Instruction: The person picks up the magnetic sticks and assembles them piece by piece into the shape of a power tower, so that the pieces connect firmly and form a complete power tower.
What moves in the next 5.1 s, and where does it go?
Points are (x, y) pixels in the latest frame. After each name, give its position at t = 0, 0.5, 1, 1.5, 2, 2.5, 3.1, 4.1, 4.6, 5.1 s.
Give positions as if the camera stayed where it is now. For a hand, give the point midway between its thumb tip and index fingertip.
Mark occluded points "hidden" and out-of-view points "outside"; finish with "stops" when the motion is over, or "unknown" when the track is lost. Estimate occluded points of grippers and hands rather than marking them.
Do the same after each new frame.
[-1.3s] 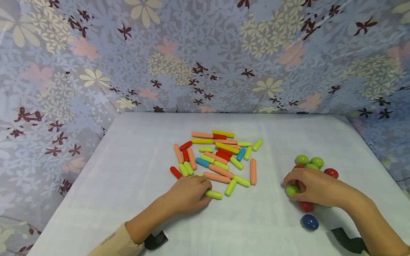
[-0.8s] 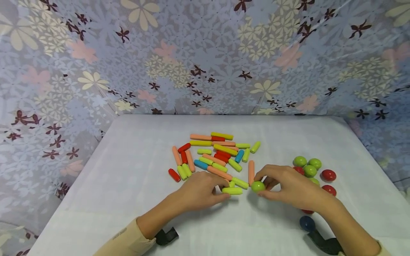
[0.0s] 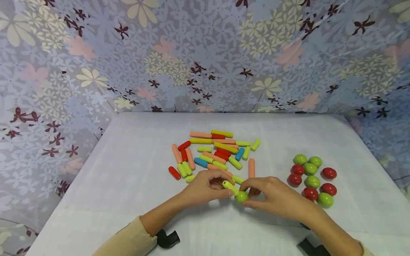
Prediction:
short lime green stick: (231, 188) (230, 193) (230, 195) (230, 194) (230, 194) (231, 194) (235, 203) (231, 197) (231, 203) (231, 207)
green ball: (241, 196) (230, 206) (228, 210) (228, 210) (228, 210) (229, 210) (231, 216) (228, 214) (231, 217) (239, 221)
short lime green stick: (238, 180) (238, 180) (248, 190) (249, 192) (251, 194) (251, 194) (251, 194) (249, 193) (245, 190) (237, 191)
red ball: (294, 180) (294, 180) (294, 180) (294, 180) (290, 180) (286, 179) (239, 191) (234, 182) (229, 184) (220, 189)
long peach stick: (220, 170) (220, 170) (228, 178) stops
short blue stick: (201, 162) (201, 162) (210, 167) stops
left hand: (237, 187) (238, 193) (238, 193) (239, 195) (238, 195) (239, 193) (244, 201) (240, 187) (237, 185) (236, 190)
right hand: (246, 198) (246, 192) (250, 193) (251, 192) (274, 182) (284, 182) (242, 191) (250, 194) (250, 191) (258, 187)

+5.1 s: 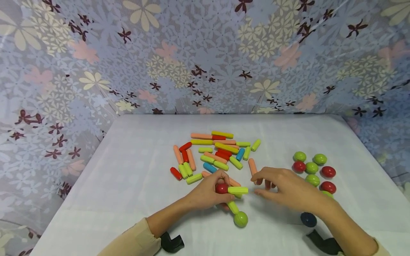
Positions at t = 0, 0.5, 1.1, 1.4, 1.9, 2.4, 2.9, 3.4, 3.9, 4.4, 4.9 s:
short lime green stick: (233, 206) (232, 205) (233, 206) (230, 209) (225, 214) (227, 213) (227, 213) (228, 211) (228, 213) (230, 215) (232, 222)
short lime green stick: (238, 190) (234, 188) (235, 188) (229, 192) (222, 196) (220, 200) (218, 204) (219, 203) (219, 204) (220, 208) (220, 211)
red ball: (221, 188) (219, 188) (220, 189) (219, 191) (209, 213) (211, 214) (211, 214) (212, 212) (212, 213) (214, 213) (216, 227)
red ball: (299, 167) (300, 168) (258, 181) (245, 188) (230, 188) (227, 185) (226, 185) (227, 183) (230, 185) (232, 186) (223, 192)
short lime green stick: (238, 194) (238, 194) (238, 194) (238, 193) (237, 192) (237, 192) (246, 199) (244, 192) (240, 198) (239, 202) (236, 205)
right hand: (258, 186) (298, 170) (260, 183) (250, 190) (245, 201) (247, 205) (250, 202) (245, 190) (239, 191) (237, 193) (240, 203)

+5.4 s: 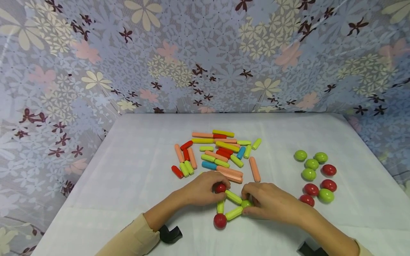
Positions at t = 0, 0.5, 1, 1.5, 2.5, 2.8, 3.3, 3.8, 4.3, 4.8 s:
short lime green stick: (234, 213) (236, 213) (234, 210) (235, 209) (231, 208) (231, 209) (230, 209) (230, 202) stops
green ball: (247, 206) (245, 201) (241, 197) (242, 196) (231, 194) (231, 194) (231, 194) (227, 189) hidden hidden
short lime green stick: (220, 206) (222, 210) (219, 209) (220, 210) (217, 216) (217, 217) (217, 217) (219, 213) (221, 213) (223, 215)
red ball: (220, 220) (226, 226) (226, 224) (228, 224) (232, 226) (232, 227) (231, 226) (234, 219) (236, 219) (238, 216)
red ball: (220, 188) (217, 190) (215, 190) (215, 191) (204, 208) (204, 208) (204, 209) (204, 207) (205, 208) (206, 214)
short lime green stick: (233, 197) (232, 198) (228, 196) (228, 196) (218, 201) (218, 202) (217, 202) stops
short lime green stick: (236, 161) (236, 161) (236, 159) (244, 166) (232, 184) (231, 184) (231, 184) (227, 179) (226, 178) (221, 179)
short lime green stick: (256, 144) (256, 144) (256, 144) (256, 144) (256, 144) (256, 144) (255, 147) (252, 163) (234, 209) (241, 209)
right hand: (247, 206) (248, 182) (238, 159) (244, 166) (239, 184) (250, 166) (261, 150) (256, 163) (240, 208) (243, 214)

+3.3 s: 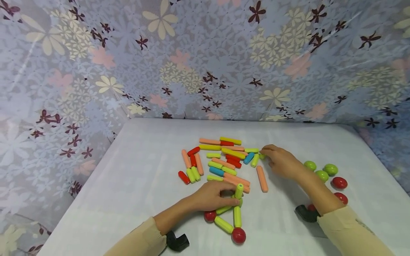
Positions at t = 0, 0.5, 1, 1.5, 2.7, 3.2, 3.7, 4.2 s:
short lime green stick: (237, 217) (237, 210) (236, 208) (236, 209) (223, 209) stops
green ball: (238, 202) (234, 196) hidden hidden (214, 219) (213, 222) stops
short lime green stick: (224, 225) (226, 221) (227, 221) (230, 223) (239, 212) stops
red ball: (238, 235) (241, 228) (243, 228) (245, 225) (236, 198) stops
red ball: (210, 215) (211, 214) (212, 215) (213, 221) (245, 230) stops
short lime green stick: (224, 209) (222, 206) (223, 206) (221, 208) (228, 224) stops
short lime green stick: (239, 191) (235, 186) (233, 185) (229, 186) (210, 214) (209, 218) stops
short lime green stick: (263, 154) (260, 171) (243, 217) (249, 217) (233, 189) stops
short lime green stick: (255, 160) (255, 160) (255, 160) (255, 160) (255, 160) (256, 161) (264, 159) (264, 151)
left hand: (244, 200) (240, 194) (240, 192) (236, 193) (237, 195) stops
right hand: (268, 158) (264, 171) (248, 217) (251, 223) (247, 203) (260, 164) (265, 162) (265, 152)

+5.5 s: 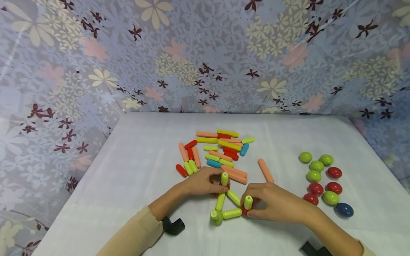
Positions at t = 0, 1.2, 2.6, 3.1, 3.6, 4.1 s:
short lime green stick: (220, 202) (223, 202) (223, 202) (223, 202) (223, 202) (220, 211)
green ball: (217, 219) (219, 219) (219, 219) (219, 219) (219, 219) (226, 229)
red ball: (226, 187) (229, 190) (229, 190) (225, 191) (221, 193) (216, 194)
short lime green stick: (215, 215) (217, 215) (217, 215) (217, 215) (217, 215) (226, 225)
short lime green stick: (224, 179) (227, 180) (227, 180) (227, 180) (227, 180) (213, 188)
green ball: (306, 157) (245, 166) (228, 170) (228, 170) (228, 170) (213, 178)
green ball: (326, 160) (326, 160) (324, 155) (254, 187) (254, 193) (246, 185)
right hand: (248, 210) (249, 166) (325, 155) (259, 185) (256, 195) (296, 172)

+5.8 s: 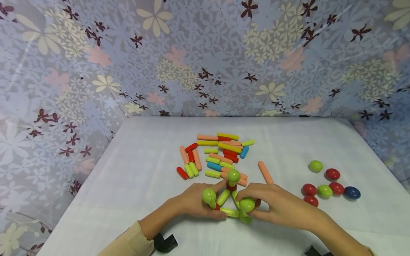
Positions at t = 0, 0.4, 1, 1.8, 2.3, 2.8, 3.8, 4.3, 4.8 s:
short lime green stick: (230, 213) (230, 213) (230, 213) (230, 213) (230, 213) (230, 213) (237, 215) (242, 219) (242, 213)
green ball: (245, 218) (245, 218) (245, 218) (245, 218) (245, 218) (245, 218) (251, 209) (251, 209) (248, 203)
short lime green stick: (223, 198) (223, 198) (223, 198) (223, 198) (223, 198) (223, 198) (223, 202) (224, 212) (224, 211)
red ball: (217, 207) (217, 207) (217, 207) (217, 207) (217, 207) (217, 207) (224, 223) (232, 234) hidden
red ball: (231, 186) (231, 186) (231, 186) (231, 186) (231, 186) (228, 188) (222, 192) (220, 199) (218, 199)
short lime green stick: (232, 183) (232, 183) (232, 183) (232, 183) (232, 183) (232, 183) (225, 183) (221, 188) (219, 186)
green ball: (209, 196) (209, 196) (209, 196) (209, 196) (209, 196) (209, 196) (219, 214) (227, 227) (233, 226)
green ball: (233, 176) (233, 176) (233, 176) (233, 176) (233, 176) (233, 176) (227, 172) (224, 175) (221, 175)
green ball: (247, 205) (247, 203) (248, 205) (248, 205) (248, 205) (248, 205) (254, 199) (256, 202) (256, 197)
long peach stick: (238, 181) (238, 181) (241, 182) (253, 188) (242, 181) (237, 189) stops
left hand: (232, 195) (232, 196) (221, 192) (238, 183) (238, 183) (238, 182) (227, 180) (226, 183) (230, 189)
right hand: (248, 207) (250, 205) (247, 183) (258, 191) (246, 180) (243, 192) (245, 194) (250, 193) (251, 203)

